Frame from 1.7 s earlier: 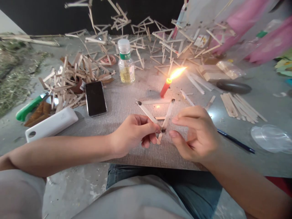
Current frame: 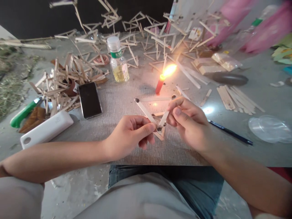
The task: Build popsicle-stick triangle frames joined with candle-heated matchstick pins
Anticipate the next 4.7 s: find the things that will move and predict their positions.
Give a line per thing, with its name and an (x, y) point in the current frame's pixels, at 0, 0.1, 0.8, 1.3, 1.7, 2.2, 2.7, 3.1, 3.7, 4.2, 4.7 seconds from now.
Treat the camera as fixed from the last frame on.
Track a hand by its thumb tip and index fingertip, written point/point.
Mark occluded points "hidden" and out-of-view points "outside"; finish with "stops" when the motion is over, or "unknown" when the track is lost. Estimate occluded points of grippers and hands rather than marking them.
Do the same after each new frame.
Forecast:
popsicle-stick triangle frame: (157, 109) (159, 109) (159, 108) (158, 108) (155, 111) (156, 112) (156, 113) (155, 114) (155, 115) (154, 114) (151, 112)
left hand: (158, 124)/(152, 137) (158, 125)/(152, 137) (158, 124)/(151, 132) (155, 118)/(152, 131) (162, 123)/(153, 136) (158, 124)/(149, 136) (146, 128)/(147, 139) (156, 125)/(150, 139) (159, 126)/(153, 141) (156, 124)/(150, 139) (153, 128)/(146, 143)
right hand: (172, 111)/(168, 112) (176, 107)/(168, 110) (164, 113)/(166, 113) (164, 113)/(165, 113) (165, 111)/(162, 116) (181, 103)/(181, 120) (199, 100)/(193, 108) (162, 131)/(158, 131) (163, 133)/(155, 136) (164, 138)/(152, 140) (151, 137)/(153, 144)

